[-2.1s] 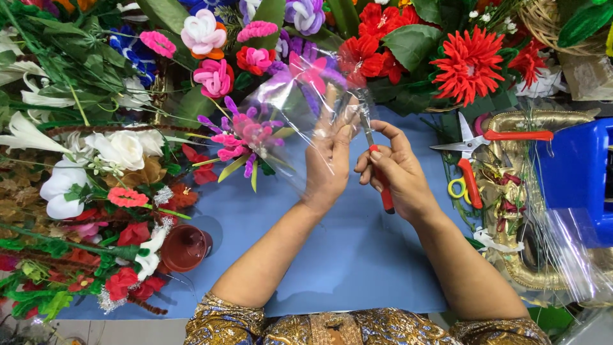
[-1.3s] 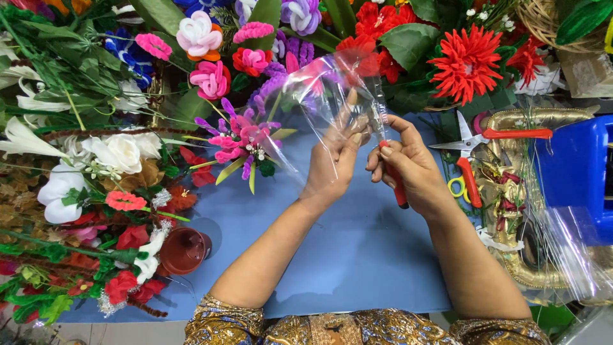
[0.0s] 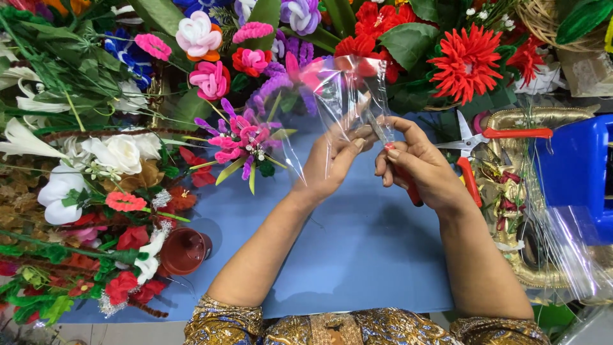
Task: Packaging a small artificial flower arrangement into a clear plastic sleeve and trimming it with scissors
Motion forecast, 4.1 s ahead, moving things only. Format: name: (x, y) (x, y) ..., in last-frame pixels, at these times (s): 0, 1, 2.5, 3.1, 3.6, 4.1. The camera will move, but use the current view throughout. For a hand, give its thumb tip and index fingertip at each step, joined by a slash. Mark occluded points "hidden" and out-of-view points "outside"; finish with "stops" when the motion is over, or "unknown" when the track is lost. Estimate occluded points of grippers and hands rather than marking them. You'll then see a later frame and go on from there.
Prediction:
clear plastic sleeve: (330, 110) (310, 92) (265, 104) (272, 102) stops
red-handled craft knife: (396, 160) (383, 142) (361, 156) (364, 164) (370, 166) (371, 168)
left hand: (367, 140)/(364, 100) (350, 130)/(330, 77) (325, 116)/(329, 96) stops
right hand: (391, 152)/(381, 120) (379, 133)/(367, 100) (353, 147)/(347, 125) (348, 152)/(344, 149) (357, 154)/(348, 147) (358, 157)/(350, 149)

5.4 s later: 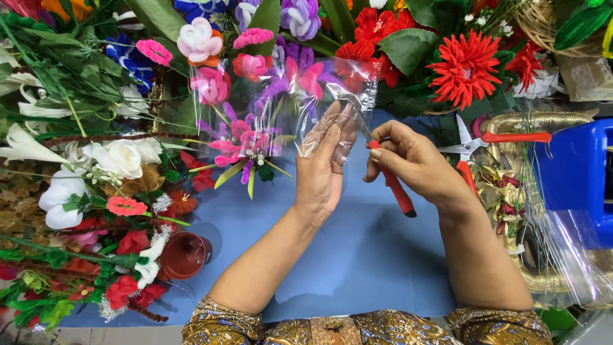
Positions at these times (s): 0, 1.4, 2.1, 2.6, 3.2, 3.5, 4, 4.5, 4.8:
left hand: (337, 127)/(336, 105) (329, 123)/(329, 123) (330, 122)/(330, 126) (339, 127)/(337, 130) (341, 128)/(337, 131) (339, 125)/(334, 131) (349, 129)/(344, 133) (342, 127)/(337, 129) (344, 129)/(337, 111)
right hand: (370, 153)/(364, 145) (364, 163)/(347, 136) (359, 160)/(354, 155) (362, 159)/(357, 152) (361, 159)/(357, 152) (367, 156)/(363, 149) (370, 155)/(366, 148) (378, 154)/(369, 133) (384, 152)/(367, 122)

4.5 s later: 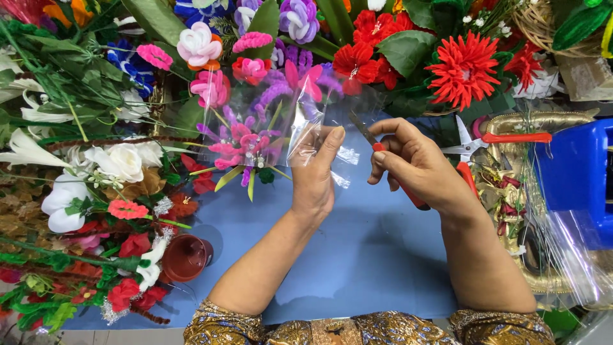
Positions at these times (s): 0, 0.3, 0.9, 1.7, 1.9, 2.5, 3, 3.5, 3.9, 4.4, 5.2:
clear plastic sleeve: (285, 119) (287, 119) (290, 116) (308, 109) (311, 110) (326, 119) (324, 128) (313, 127) stops
red-handled craft knife: (387, 159) (388, 158) (386, 171) (404, 160) (400, 165) (404, 166) (384, 167) (373, 168) (365, 173) (366, 174) (373, 171)
left hand: (340, 129)/(336, 131) (342, 132)/(335, 114) (327, 129)/(324, 121) (310, 147)/(311, 99) (312, 128)/(338, 111) (335, 137)/(342, 117) (337, 131)/(337, 120) (329, 129)/(336, 121) (336, 130)/(323, 114) (337, 132)/(322, 116) (341, 133)/(325, 116)
right hand: (377, 157)/(367, 135) (382, 155)/(365, 125) (380, 165)/(359, 140) (398, 155)/(381, 122) (395, 162)/(374, 133) (398, 159)/(377, 127) (380, 165)/(361, 136) (370, 165)/(353, 135) (358, 169)/(344, 141) (357, 168)/(343, 160) (364, 166)/(349, 159)

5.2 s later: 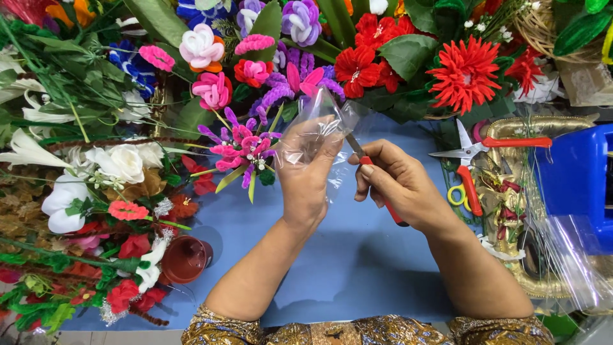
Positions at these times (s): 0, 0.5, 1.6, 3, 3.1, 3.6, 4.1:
red-handled craft knife: (374, 174) (381, 173) (384, 168) (388, 171) (388, 171) (394, 168) (404, 167)
left hand: (342, 136)/(326, 119) (349, 139)/(333, 118) (342, 132)/(331, 115) (352, 135)/(341, 135) stops
right hand: (365, 169)/(350, 162) (373, 167)/(358, 162) (380, 167)/(361, 131) (384, 168)/(366, 145) (384, 167)/(367, 143) (389, 166)/(372, 137) (399, 163)/(380, 136)

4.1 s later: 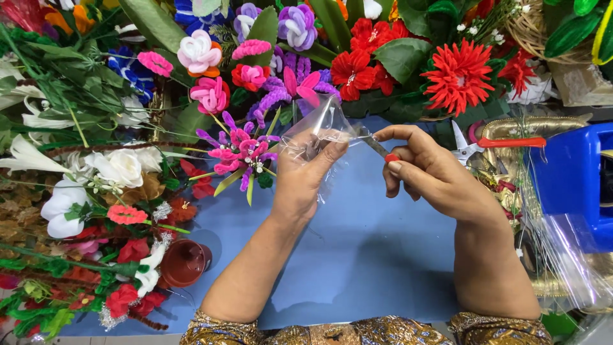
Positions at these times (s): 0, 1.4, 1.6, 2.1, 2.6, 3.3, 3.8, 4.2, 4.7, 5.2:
clear plastic sleeve: (318, 138) (364, 161) (369, 179) (435, 283) (428, 286) (422, 283) (429, 290) (364, 240) (286, 122) (292, 126)
red-handled craft knife: (398, 168) hidden hidden (412, 194) stops
small pink and purple flower arrangement: (243, 151) (243, 151) (243, 151) (243, 151) (239, 156) (235, 167) (262, 180) (311, 166) (329, 172) (319, 193)
left hand: (347, 140)/(340, 135) (371, 186)/(379, 157) (390, 208)/(401, 182) (421, 313)/(457, 295) (409, 313)/(439, 303) (408, 308)/(438, 303) (414, 318)/(448, 314) (333, 250)/(364, 223) (273, 158)/(236, 94) (296, 151)/(278, 110)
right hand: (395, 164)/(376, 138) (451, 181)/(438, 157) (444, 165)/(446, 148) (285, 189)/(288, 149) (261, 176)/(263, 156) (272, 186)/(263, 161) (299, 190)/(292, 171) (338, 186)/(330, 171) (379, 186)/(372, 153) (397, 164)/(399, 136)

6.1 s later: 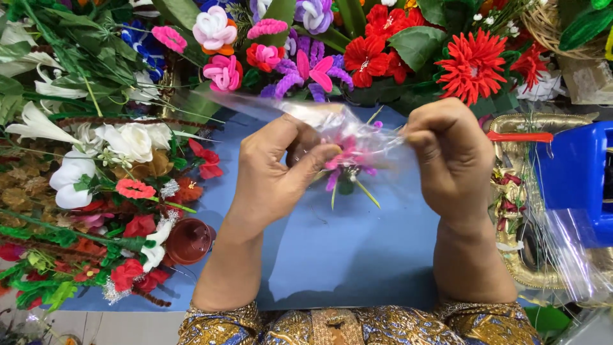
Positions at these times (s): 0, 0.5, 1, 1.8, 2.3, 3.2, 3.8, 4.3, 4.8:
clear plastic sleeve: (321, 129) (311, 108) (350, 114) (353, 117) (370, 121) (364, 154) (349, 134) (367, 130) (381, 137)
left hand: (336, 146)/(313, 157) (298, 132)/(303, 141) (350, 160)/(349, 161) (336, 163)/(332, 169) (367, 212)/(359, 160) (282, 113)/(285, 122) (238, 103)/(221, 69) (209, 97)/(227, 115) (234, 111)/(250, 96)
right hand: (416, 132)/(413, 132) (426, 111)/(408, 126) (390, 143)/(400, 127) (393, 155)/(411, 94) (415, 126)/(424, 127) (437, 98)/(442, 106) (453, 91)/(456, 88) (492, 77)/(490, 80) (514, 78)/(513, 85)

